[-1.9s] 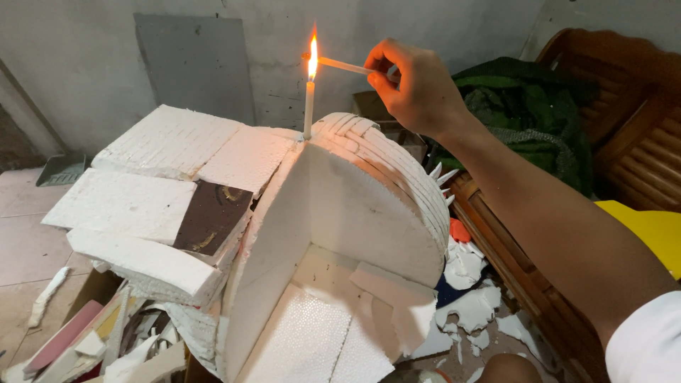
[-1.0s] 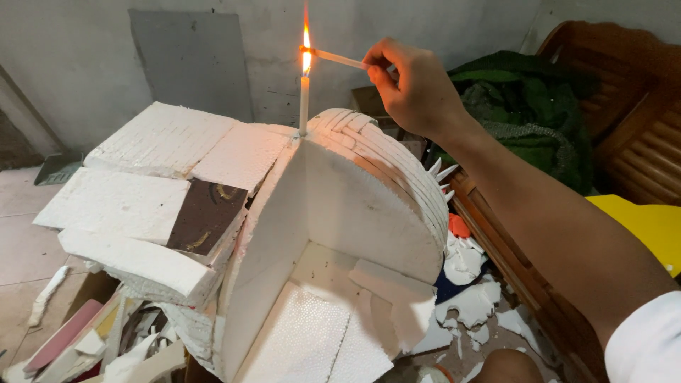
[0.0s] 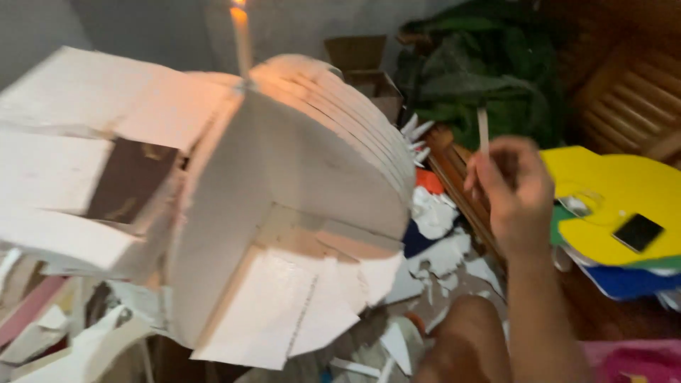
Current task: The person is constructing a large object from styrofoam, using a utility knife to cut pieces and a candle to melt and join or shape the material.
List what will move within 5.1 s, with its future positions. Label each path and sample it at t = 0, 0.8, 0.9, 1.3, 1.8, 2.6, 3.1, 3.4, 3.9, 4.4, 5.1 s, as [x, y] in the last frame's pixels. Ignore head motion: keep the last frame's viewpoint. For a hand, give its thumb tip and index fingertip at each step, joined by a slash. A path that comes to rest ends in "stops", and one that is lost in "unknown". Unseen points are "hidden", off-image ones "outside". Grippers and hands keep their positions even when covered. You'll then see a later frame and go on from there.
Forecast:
translucent glue stick: [484, 138] [457, 273] [455, 269] [458, 271] [469, 281] [433, 268] [431, 272] [427, 278] [434, 265] [441, 275] [427, 284]
small flat styrofoam strip: [360, 240] [381, 245] [383, 245] [388, 245] [389, 244] [406, 241] [405, 241] [404, 241] [404, 240] [404, 240] [397, 242]
left hand: [345, 356]/[342, 358] [413, 284]/[390, 248] [409, 284]/[389, 249] [399, 281]/[391, 247] [402, 280]/[385, 249] [410, 268]/[387, 246] [410, 269]/[386, 247] [409, 268]/[385, 247] [412, 267]/[387, 247] [412, 268]/[387, 247] [408, 273]/[385, 249]
right hand: [483, 160]/[485, 157] [458, 281]/[456, 280] [459, 282]/[457, 275] [461, 288]/[462, 272] [464, 304]/[461, 273] [441, 272]/[433, 265] [434, 271]/[426, 269] [430, 275]/[420, 276] [438, 264]/[429, 265] [433, 269]/[427, 268] [426, 281]/[418, 281]

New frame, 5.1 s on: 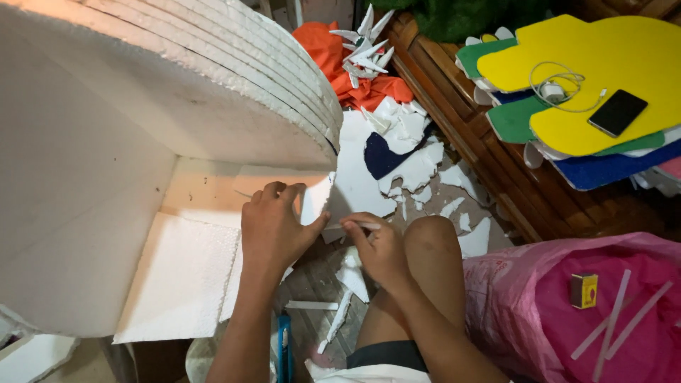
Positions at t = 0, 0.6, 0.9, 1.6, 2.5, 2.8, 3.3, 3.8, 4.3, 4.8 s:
translucent glue stick: [351, 224] [355, 224] [342, 235] [330, 244] [332, 255] [336, 248] [347, 242] [405, 201] [377, 194] [355, 188]
right hand: [348, 221]/[341, 221] [347, 218]/[345, 218] [337, 230]/[338, 229] [324, 240]/[331, 241] [324, 253]/[321, 253] [327, 246]/[327, 244] [335, 236]/[334, 235] [410, 199]/[400, 198] [373, 197]/[374, 189] [358, 189]/[353, 187]

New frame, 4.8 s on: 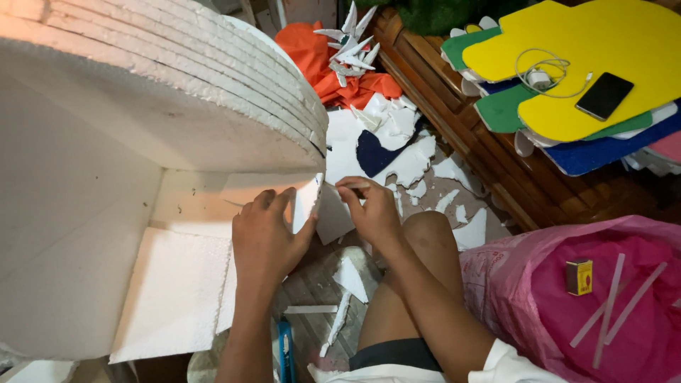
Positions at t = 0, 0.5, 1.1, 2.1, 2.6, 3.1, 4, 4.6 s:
translucent glue stick: [340, 188] [363, 191] [343, 186] [401, 189] [399, 194] [397, 201] stops
left hand: [316, 215]/[292, 192] [317, 217]/[295, 191] [317, 218]/[295, 192] [322, 222]/[306, 194] [321, 222]/[306, 195] [329, 222]/[307, 194] [308, 221]/[308, 193] [318, 228]/[320, 195]
right hand: [343, 189]/[338, 187] [363, 193]/[357, 190] [342, 186]/[344, 189] [404, 181]/[401, 204] [402, 188]/[399, 207] [399, 196]/[396, 214] [406, 198]/[400, 209] [405, 199]/[400, 211]

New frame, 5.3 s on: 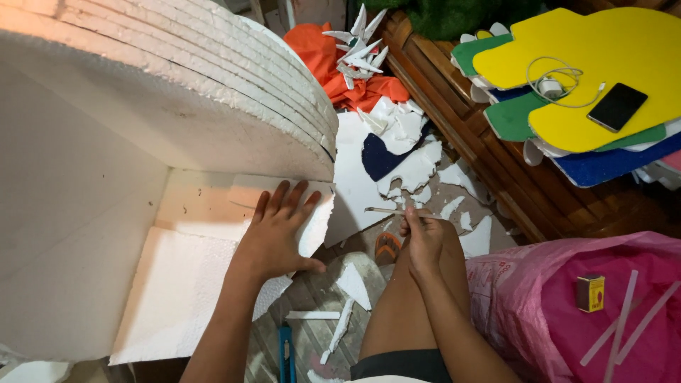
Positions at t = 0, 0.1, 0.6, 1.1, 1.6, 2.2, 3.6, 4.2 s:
translucent glue stick: [402, 212] [402, 213] [420, 205] [367, 139] [358, 142] [360, 142] [396, 202] [403, 212]
left hand: [330, 265]/[320, 196] [325, 262]/[319, 195] [322, 254]/[320, 195] [325, 254]/[323, 196] [326, 252]/[324, 194] [327, 250]/[325, 195] [231, 196]/[224, 193] [227, 199]/[226, 195]
right hand: [409, 207]/[405, 219] [409, 207]/[405, 220] [418, 196]/[411, 190] [360, 126]/[353, 132] [352, 125]/[343, 131] [352, 126]/[344, 135] [396, 190]/[384, 198] [403, 206]/[391, 214]

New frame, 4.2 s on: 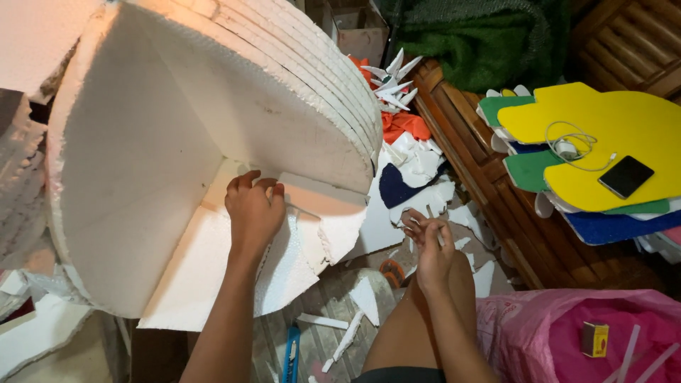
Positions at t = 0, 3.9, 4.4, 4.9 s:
translucent glue stick: [434, 224] [242, 4] [324, 236] [305, 265]
left hand: [280, 189]/[275, 186] [225, 296]/[254, 298] [201, 202]/[219, 205] [264, 196]/[267, 198]
right hand: [436, 219]/[422, 225] [290, 49]/[287, 21] [342, 275]/[331, 254] [307, 304]/[304, 291]

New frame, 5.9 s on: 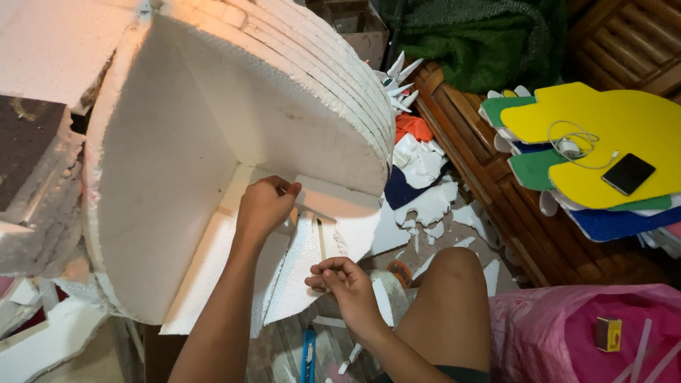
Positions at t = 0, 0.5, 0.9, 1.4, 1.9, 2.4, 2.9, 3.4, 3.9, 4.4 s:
translucent glue stick: [322, 247] [323, 241] [322, 239] [320, 234] [322, 234] [326, 237] [332, 253] [369, 250] [373, 255] [370, 258]
left hand: [295, 189]/[288, 196] [294, 188]/[289, 196] [295, 187]/[288, 195] [314, 192]/[282, 190] [322, 201]/[285, 191] [323, 201]/[286, 192] [324, 204]/[286, 190] [324, 202]/[287, 186] [302, 196]/[290, 180] [282, 191]/[287, 181]
right hand: [326, 273]/[319, 267] [324, 267]/[317, 264] [322, 264]/[314, 259] [318, 255]/[313, 249] [322, 259]/[317, 243] [326, 262]/[320, 247] [332, 291]/[327, 267] [367, 293]/[362, 272] [368, 298]/[364, 276] [365, 301]/[361, 282]

